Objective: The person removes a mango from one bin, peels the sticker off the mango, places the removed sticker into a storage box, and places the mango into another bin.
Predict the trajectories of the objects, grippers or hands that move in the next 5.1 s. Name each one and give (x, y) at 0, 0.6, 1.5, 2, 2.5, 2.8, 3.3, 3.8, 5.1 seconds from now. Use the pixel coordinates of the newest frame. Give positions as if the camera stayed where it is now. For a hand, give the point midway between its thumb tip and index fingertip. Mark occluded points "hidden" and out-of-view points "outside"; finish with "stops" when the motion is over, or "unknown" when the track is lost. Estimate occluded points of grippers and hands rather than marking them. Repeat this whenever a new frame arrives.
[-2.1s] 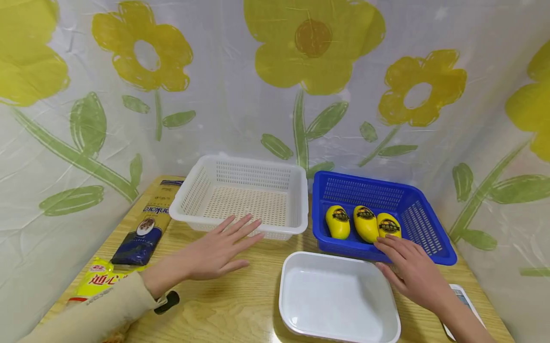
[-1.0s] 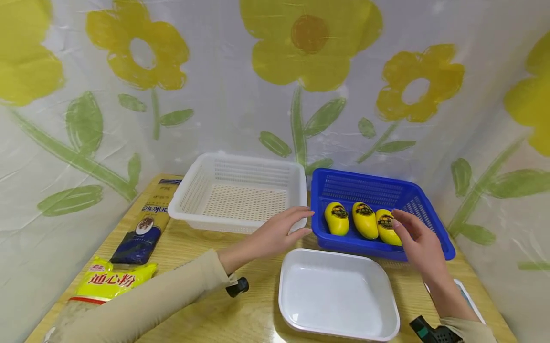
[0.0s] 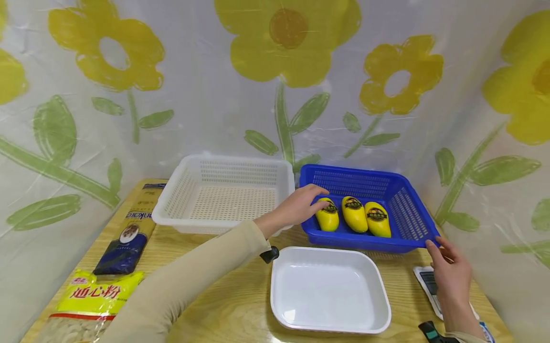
black and gold fruit sticker: (329, 208) (329, 208) (329, 208) (329, 208) (329, 208) (331, 208) (335, 208) (339, 208) (343, 202)
left hand: (321, 198) (326, 192) (329, 197) (330, 206) (326, 206) (328, 202) (326, 207) (331, 210) (340, 204)

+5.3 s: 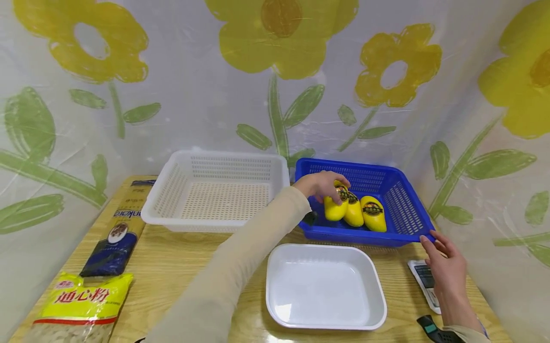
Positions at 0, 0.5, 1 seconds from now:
yellow mango: (336, 203) (327, 182) (315, 191)
black and gold fruit sticker: (341, 192) (330, 173) (317, 181)
left hand: (338, 195) (328, 175) (317, 183)

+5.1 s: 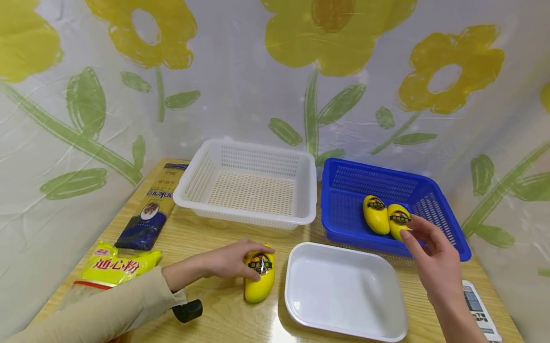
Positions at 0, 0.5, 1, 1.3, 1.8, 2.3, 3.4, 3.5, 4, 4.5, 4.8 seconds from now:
right hand: (397, 223) (367, 222) (356, 223) (343, 223) (306, 232) (276, 239) (260, 252) stops

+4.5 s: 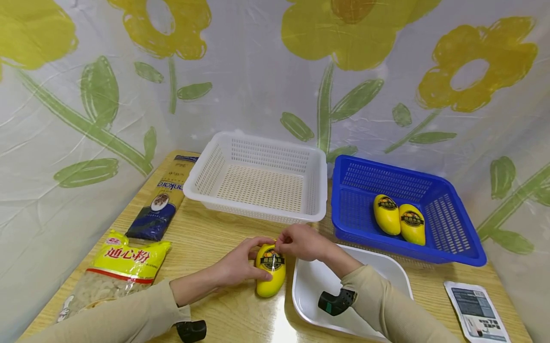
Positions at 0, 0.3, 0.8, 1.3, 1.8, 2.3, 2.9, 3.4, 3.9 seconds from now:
black and gold fruit sticker: (272, 260) (272, 260) (273, 260) (273, 261) (274, 261) (283, 251) (315, 262) (330, 288) (325, 288)
right hand: (270, 249) (271, 249) (271, 248) (268, 252) (269, 253) (281, 241) (311, 254) (324, 277) (318, 276)

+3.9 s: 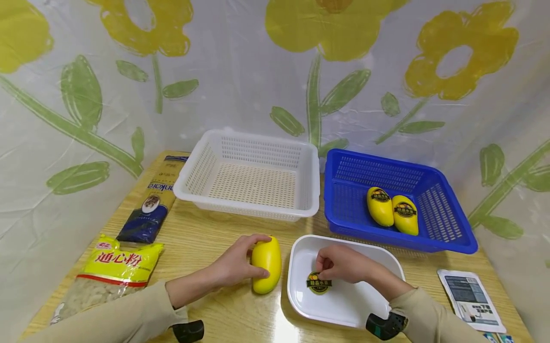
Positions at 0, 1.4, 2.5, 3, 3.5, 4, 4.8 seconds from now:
left hand: (265, 255) (264, 255) (263, 254) (261, 252) (256, 246) (196, 179) (176, 177)
right hand: (313, 271) (313, 269) (312, 268) (304, 259) (296, 250) (278, 235) (258, 240)

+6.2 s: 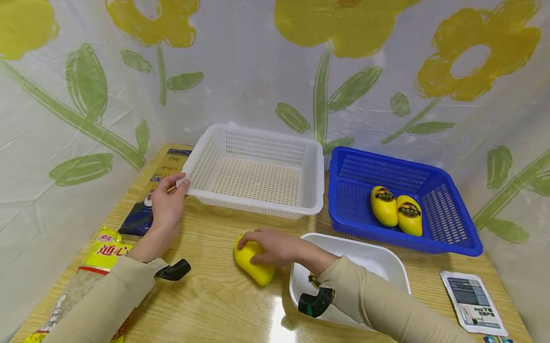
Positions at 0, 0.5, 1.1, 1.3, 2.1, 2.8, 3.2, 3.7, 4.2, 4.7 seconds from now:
yellow mango: (254, 260) (253, 260) (267, 247) (276, 233) (298, 162) (287, 164) (281, 173) (277, 181) stops
right hand: (240, 253) (239, 256) (255, 238) (267, 224) (291, 151) (279, 155) (271, 164) (268, 172) stops

